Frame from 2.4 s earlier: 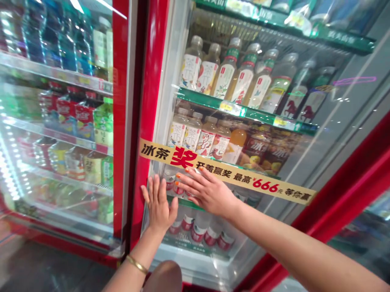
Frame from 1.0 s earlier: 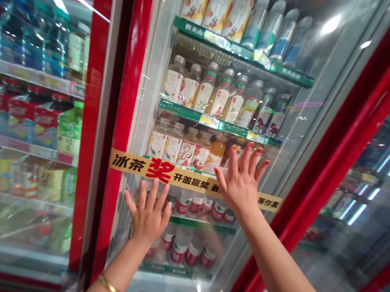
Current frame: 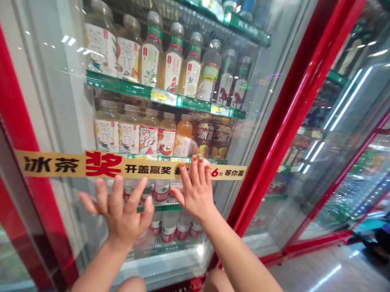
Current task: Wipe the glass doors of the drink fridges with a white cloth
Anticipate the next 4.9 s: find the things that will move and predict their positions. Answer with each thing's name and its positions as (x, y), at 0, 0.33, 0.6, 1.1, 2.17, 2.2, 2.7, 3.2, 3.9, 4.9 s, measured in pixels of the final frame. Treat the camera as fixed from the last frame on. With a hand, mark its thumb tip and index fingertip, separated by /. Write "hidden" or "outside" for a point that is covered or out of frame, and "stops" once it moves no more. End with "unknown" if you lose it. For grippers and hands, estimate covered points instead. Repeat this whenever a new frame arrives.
white cloth: (197, 169) (218, 174) (226, 180) (225, 170) (172, 164) (178, 165) (200, 169) (206, 178) (185, 201) (202, 193)
left hand: (149, 193)/(144, 178) (177, 182)/(173, 163) (175, 183)/(172, 165) (175, 183)/(173, 164) (137, 183)/(123, 165) stops
right hand: (179, 182)/(191, 161) (206, 172)/(229, 158) (209, 178)/(227, 163) (214, 168)/(234, 154) (158, 180)/(156, 158) (158, 185)/(154, 164) (178, 181)/(184, 161) (193, 177)/(210, 162) (169, 206)/(175, 191) (190, 188)/(215, 178)

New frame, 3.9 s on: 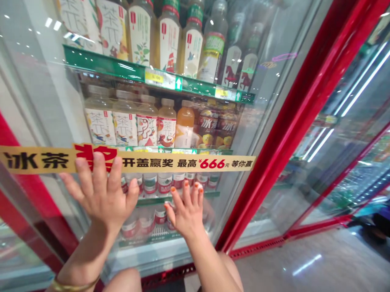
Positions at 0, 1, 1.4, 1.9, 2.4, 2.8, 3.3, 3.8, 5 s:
white cloth: (190, 195) (208, 186) (198, 183) (193, 166) (125, 168) (42, 142) (108, 142) (140, 169) (174, 158)
left hand: (136, 181)/(119, 162) (137, 181)/(119, 161) (120, 194)/(103, 178) (117, 203)/(98, 183) (113, 219)/(104, 183) (106, 164)/(62, 135) (143, 184)/(117, 148) (152, 197)/(150, 167) (178, 190)/(184, 155)
right hand: (173, 200)/(179, 186) (194, 182)/(221, 171) (181, 179)/(198, 163) (183, 164)/(201, 144) (117, 193)/(111, 165) (204, 166)/(217, 146) (217, 174)/(229, 157) (208, 182)/(221, 167) (207, 182)/(220, 166)

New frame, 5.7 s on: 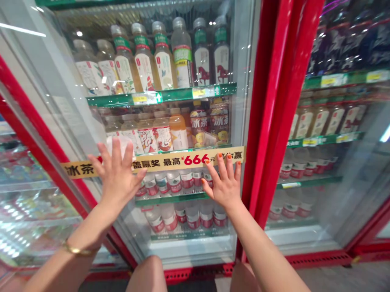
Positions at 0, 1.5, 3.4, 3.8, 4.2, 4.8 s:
white cloth: (120, 149) (160, 197) (101, 205) (115, 202) (123, 196) (112, 184)
left hand: (152, 173)/(136, 150) (177, 208)/(173, 190) (138, 205)/(114, 195) (145, 203)/(126, 191) (150, 200)/(131, 185) (148, 195)/(123, 180)
right hand: (203, 179)/(206, 162) (206, 180)/(209, 164) (189, 189)/(185, 175) stops

